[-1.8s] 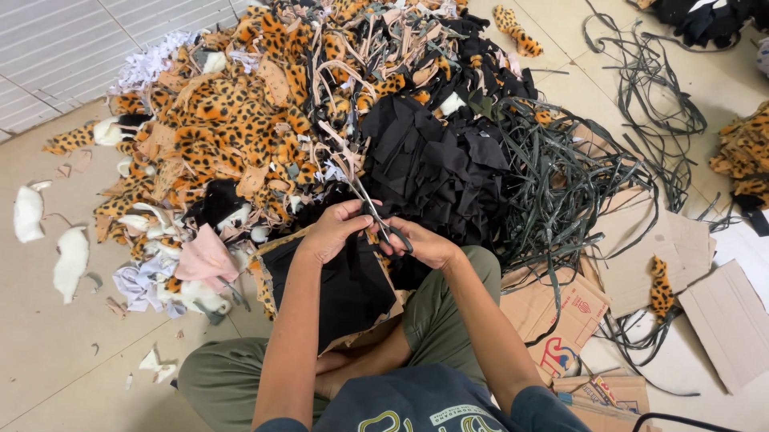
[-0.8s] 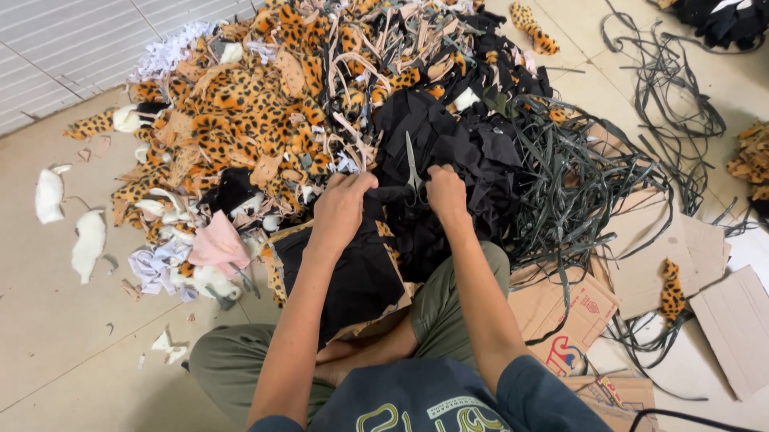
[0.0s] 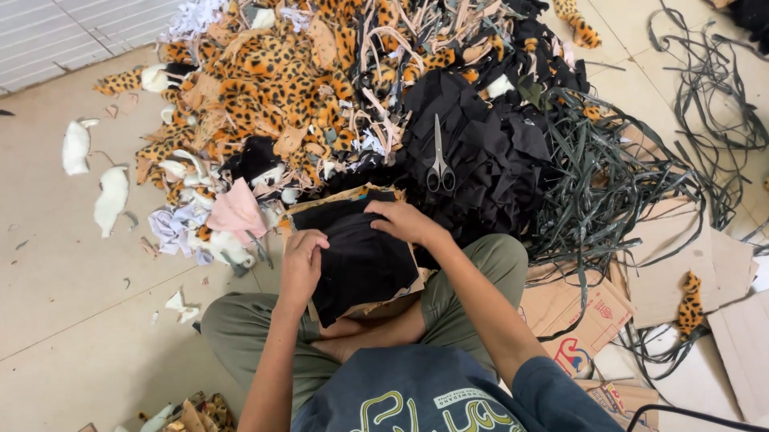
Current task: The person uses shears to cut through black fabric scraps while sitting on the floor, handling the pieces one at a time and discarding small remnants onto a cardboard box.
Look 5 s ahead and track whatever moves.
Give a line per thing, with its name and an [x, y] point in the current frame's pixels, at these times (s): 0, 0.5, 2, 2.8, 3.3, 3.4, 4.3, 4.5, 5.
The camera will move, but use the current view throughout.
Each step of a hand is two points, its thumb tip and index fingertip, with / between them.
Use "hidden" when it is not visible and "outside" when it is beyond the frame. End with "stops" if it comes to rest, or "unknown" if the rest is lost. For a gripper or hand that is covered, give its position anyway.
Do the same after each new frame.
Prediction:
black fabric strip: hidden hidden [424, 176] [380, 220] [354, 251] [352, 254] [346, 243] [346, 243] hidden
left hand: [316, 246]/[325, 249] [350, 255]/[327, 249] [420, 191]/[414, 187] [372, 203]/[360, 190] [313, 257]/[329, 258] [311, 260]/[322, 266] [340, 258]/[327, 234] [340, 259]/[326, 234] [382, 198]/[385, 187]
right hand: [371, 223]/[366, 215] [373, 246]/[359, 224] [432, 184]/[438, 171] [414, 257]/[415, 257] [392, 247]/[382, 241] [394, 249]/[382, 245] [340, 251]/[337, 224] [339, 251]/[336, 223] [436, 152]/[433, 153]

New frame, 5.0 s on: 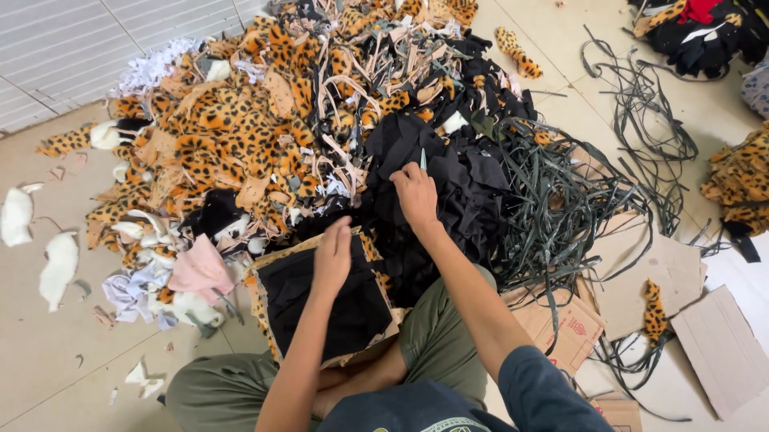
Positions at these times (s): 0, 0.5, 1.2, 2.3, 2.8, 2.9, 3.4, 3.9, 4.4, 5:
black fabric strip: [392, 186] [370, 226] [340, 266] [335, 291] [334, 295] [328, 296] [313, 294] [313, 294] hidden hidden
left hand: [346, 229]/[348, 218] [364, 211]/[376, 216] [320, 262]/[326, 271] [300, 310]/[303, 315] [307, 308]/[299, 301] [304, 313]/[296, 305] [317, 309]/[297, 280] [316, 310]/[296, 279] [368, 238]/[375, 232] [373, 224]/[372, 225]
right hand: [395, 179]/[393, 180] [370, 270]/[365, 269] [361, 253]/[354, 252] [380, 273]/[366, 276] [371, 276]/[364, 279] [358, 283]/[350, 283] [321, 302]/[316, 270] [319, 305]/[315, 269] [401, 225]/[402, 214] [402, 260]/[400, 244]

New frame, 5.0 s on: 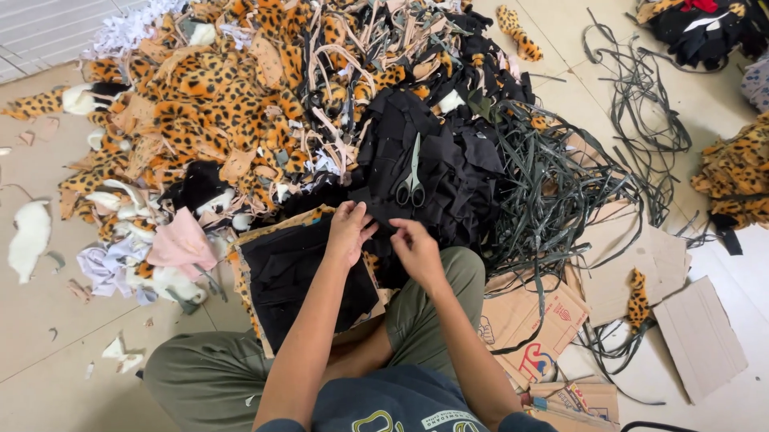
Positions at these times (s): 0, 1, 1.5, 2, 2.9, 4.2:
black fabric strip: [381, 216] [322, 231] [307, 293] [317, 292] [306, 276] hidden
left hand: [365, 202]/[363, 203] [286, 219]/[288, 224] [269, 294]/[282, 286] [278, 302]/[284, 298] [305, 290]/[278, 269] [326, 204]/[336, 204]
right hand: [393, 239]/[392, 224] [362, 225]/[350, 221] [341, 284]/[333, 285] [347, 275]/[344, 273] [313, 270]/[311, 241] [331, 270]/[326, 260]

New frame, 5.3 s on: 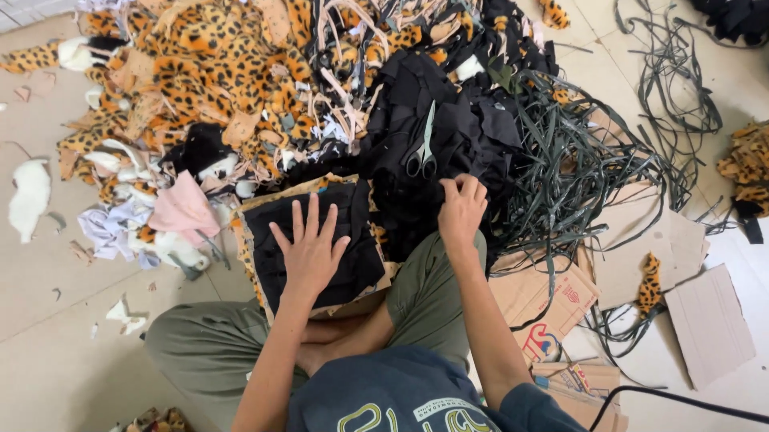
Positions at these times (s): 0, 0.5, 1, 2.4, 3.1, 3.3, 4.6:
small black fabric scrap: [454, 180] [405, 203] [409, 188] [384, 207] hidden hidden hidden
left hand: [346, 233]/[333, 208] [345, 245]/[332, 212] [408, 216]/[384, 172] [354, 222]/[354, 188] [332, 236]/[317, 204] [331, 239]/[316, 208] [393, 180]/[395, 183]
right hand: [451, 193]/[442, 185] [408, 203]/[399, 196] [426, 162]/[415, 165] [393, 202]/[381, 192] [372, 155]/[361, 148] [396, 190]/[390, 186] [397, 203]/[386, 196]

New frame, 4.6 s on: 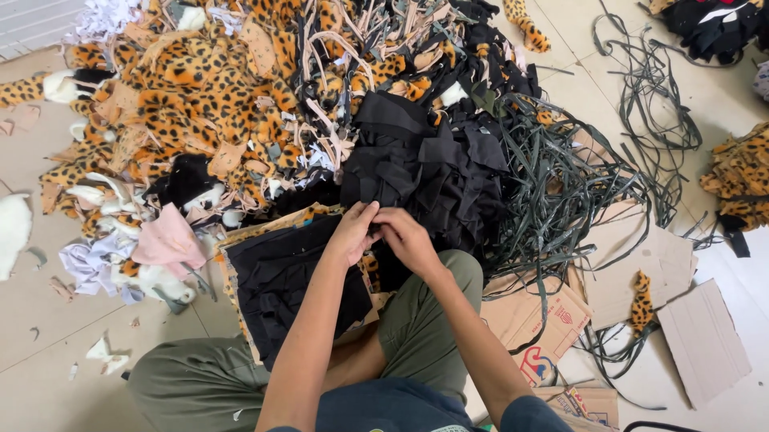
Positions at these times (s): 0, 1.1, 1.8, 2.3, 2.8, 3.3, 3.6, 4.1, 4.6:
black fabric strip: [375, 218] [352, 225] [297, 219] [292, 238] [289, 244] hidden hidden hidden hidden
black fabric strip: hidden hidden hidden hidden hidden [368, 184] [360, 187] [354, 183] [348, 208]
left hand: [378, 201]/[380, 204] [353, 205]/[353, 196] [278, 238]/[276, 218] [265, 262]/[275, 255] [297, 265]/[282, 235] [323, 240]/[305, 216] [342, 210]/[337, 197] [338, 206]/[344, 201] [324, 190]/[345, 199]
right hand: [382, 225]/[370, 219] [366, 253]/[353, 252] [336, 216]/[329, 217] [327, 238]/[311, 215] [305, 264]/[288, 237] [362, 195]/[371, 191] [359, 194]/[375, 183] [361, 188]/[359, 182] [348, 208]/[340, 194]

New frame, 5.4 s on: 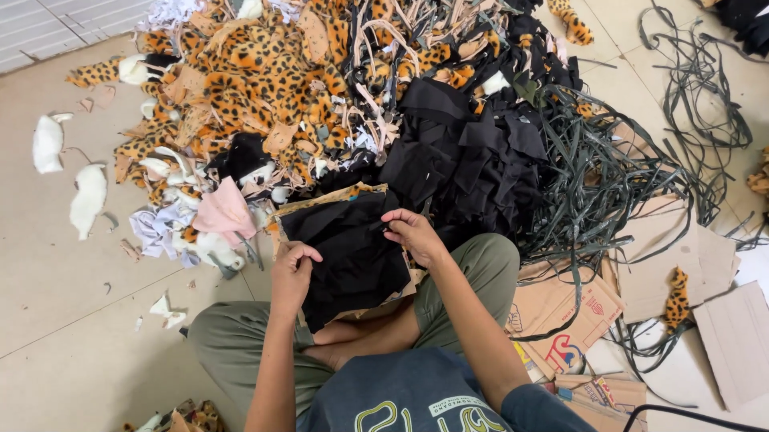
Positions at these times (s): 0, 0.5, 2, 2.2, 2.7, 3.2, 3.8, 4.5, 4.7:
wide black fabric piece: [415, 172] [415, 172] [398, 145] [417, 122] [427, 115] [427, 115] hidden hidden hidden
black fabric piece: hidden hidden hidden hidden [428, 174] [386, 183] [407, 138] [424, 131] [424, 131]
left hand: [306, 258]/[319, 260] [335, 245]/[323, 221] [408, 181]/[375, 141] [391, 185]/[367, 157] [392, 194]/[386, 172] [372, 184]/[374, 194] [374, 186]/[368, 178] [431, 191]/[423, 181] [429, 187]/[420, 181]
right hand: [390, 226]/[381, 218] [360, 230]/[358, 204] [410, 136]/[406, 136] [434, 119]/[442, 114] [430, 172]/[437, 167] [407, 164]/[407, 149] [422, 152]/[437, 117] [459, 174]/[464, 174] [438, 185]/[441, 184]

